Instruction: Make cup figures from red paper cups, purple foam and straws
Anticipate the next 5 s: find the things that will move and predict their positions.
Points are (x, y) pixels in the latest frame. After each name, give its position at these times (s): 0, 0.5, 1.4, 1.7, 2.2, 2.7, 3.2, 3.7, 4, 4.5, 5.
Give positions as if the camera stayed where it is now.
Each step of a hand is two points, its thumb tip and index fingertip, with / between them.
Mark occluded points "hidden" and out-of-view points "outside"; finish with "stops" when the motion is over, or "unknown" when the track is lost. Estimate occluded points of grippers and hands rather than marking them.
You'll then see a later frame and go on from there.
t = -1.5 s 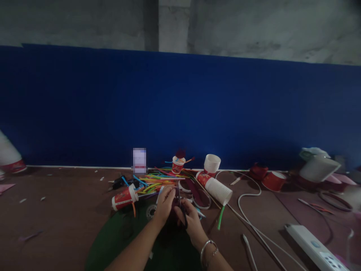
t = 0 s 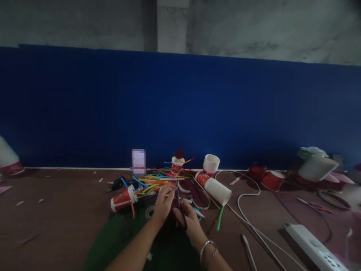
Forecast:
black-handled scissors: (180, 209) (181, 210) (187, 204) (187, 206) (177, 214) stops
left hand: (174, 191)/(176, 194) (174, 191)/(173, 198) (172, 186)/(174, 190) (168, 195)/(169, 197) (166, 198)/(167, 204) (168, 199)/(171, 205) stops
right hand: (173, 209)/(176, 210) (173, 209)/(176, 212) (179, 201)/(185, 200) (178, 205)/(180, 200) (168, 221)/(170, 217) (168, 220)/(170, 219) stops

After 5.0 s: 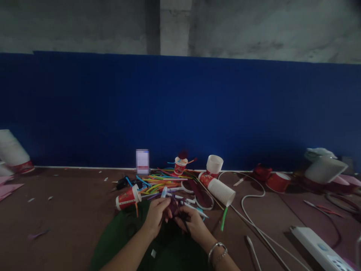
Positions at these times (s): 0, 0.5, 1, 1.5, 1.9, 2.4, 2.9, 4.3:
black-handled scissors: (180, 215) (182, 212) (188, 207) (188, 206) (190, 206) (190, 205) (187, 202) (189, 201)
purple foam piece: (173, 207) (174, 205) (176, 209) (177, 212) (176, 210) (178, 212) (174, 214) (184, 213)
left hand: (172, 198)/(176, 204) (171, 195)/(172, 202) (171, 215)/(173, 210) (168, 216)/(176, 206) (163, 212)/(165, 198) (169, 214)/(176, 209) (161, 208)/(167, 206) (183, 219)/(184, 211)
right hand: (173, 219)/(175, 219) (176, 215)/(178, 214) (187, 212)/(190, 208) (188, 214)/(190, 207) (188, 216)/(190, 205) (193, 215)/(192, 203) (186, 212)/(183, 205) (191, 215)/(191, 213)

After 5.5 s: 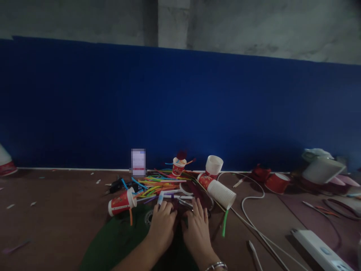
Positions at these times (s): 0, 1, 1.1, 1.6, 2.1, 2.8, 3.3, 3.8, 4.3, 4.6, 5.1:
black-handled scissors: (187, 204) (187, 204) (191, 207) (202, 215) stops
purple foam piece: (180, 215) (182, 219) (183, 220) (174, 222) stops
left hand: (175, 219)/(179, 216) (181, 217)/(185, 214) (178, 211)/(182, 211) (169, 200)/(174, 198) (170, 201)/(178, 198) (153, 193)/(162, 190) (153, 191)/(162, 188) (148, 191)/(159, 185) (163, 174)/(169, 169) (147, 213)/(151, 208) (160, 206)/(165, 205)
right hand: (187, 221)/(184, 219) (190, 215)/(187, 218) (193, 213)/(190, 216) (178, 234)/(175, 236) (186, 219)/(183, 213) (190, 215)/(190, 215) (194, 209)/(192, 210) (181, 219)/(178, 222) (179, 215)/(179, 223) (180, 213)/(179, 221) (185, 209)/(181, 211)

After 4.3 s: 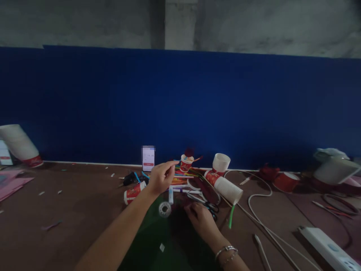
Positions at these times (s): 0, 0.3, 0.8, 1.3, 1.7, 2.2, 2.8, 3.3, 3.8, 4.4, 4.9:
purple foam piece: (180, 211) (180, 211) (180, 211) (180, 211) (180, 211) (180, 211) (180, 211) (180, 211) (179, 226) (180, 219) (185, 208)
red paper cup figure with blue and orange straws: (134, 193) (134, 193) (134, 193) (146, 191) (158, 189) (173, 186) (161, 186) (162, 186) (164, 186) (162, 184) (165, 181)
left hand: (173, 168)/(178, 164) (159, 202)/(162, 198) (170, 197)/(174, 197) (152, 193)/(153, 173) (153, 195)/(149, 170) (181, 196)/(167, 167) (168, 191)/(161, 184) (166, 189)/(160, 187) (165, 187)/(156, 194) (162, 187)/(155, 195) (178, 205)/(179, 188)
right hand: (187, 206)/(187, 214) (188, 204)/(187, 212) (192, 202)/(189, 203) (193, 203)/(190, 199) (190, 202)/(187, 202) (177, 177)/(178, 178) (164, 178)/(162, 174) (170, 174)/(168, 170) (182, 243)/(177, 230) (184, 241)/(176, 228) (184, 220)/(181, 215)

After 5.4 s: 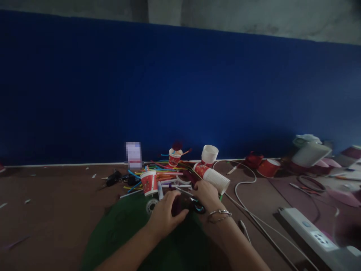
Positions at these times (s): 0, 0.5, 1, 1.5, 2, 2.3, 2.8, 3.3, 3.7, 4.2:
purple foam piece: (179, 205) (169, 202) (171, 196) (171, 197) (170, 197) (171, 195) stops
foam strip with white tape backing: (184, 180) (187, 186) (175, 186) (173, 186) (173, 185) (172, 183) stops
left hand: (185, 210)/(181, 194) (170, 188)/(169, 189) (169, 186)/(173, 179) (167, 188)/(173, 181) (167, 187)/(172, 181) (167, 187)/(172, 178) (168, 186)/(171, 175) (170, 189)/(174, 183) (169, 184)/(170, 186) (169, 184)/(171, 187)
right hand: (192, 190)/(193, 193) (191, 178)/(192, 184) (175, 181)/(175, 188) (172, 189)/(173, 192) (174, 188)/(177, 194) (174, 187)/(175, 191) (175, 182)/(177, 189) (174, 183)/(171, 184) (174, 185)/(169, 186) (176, 186)/(171, 187)

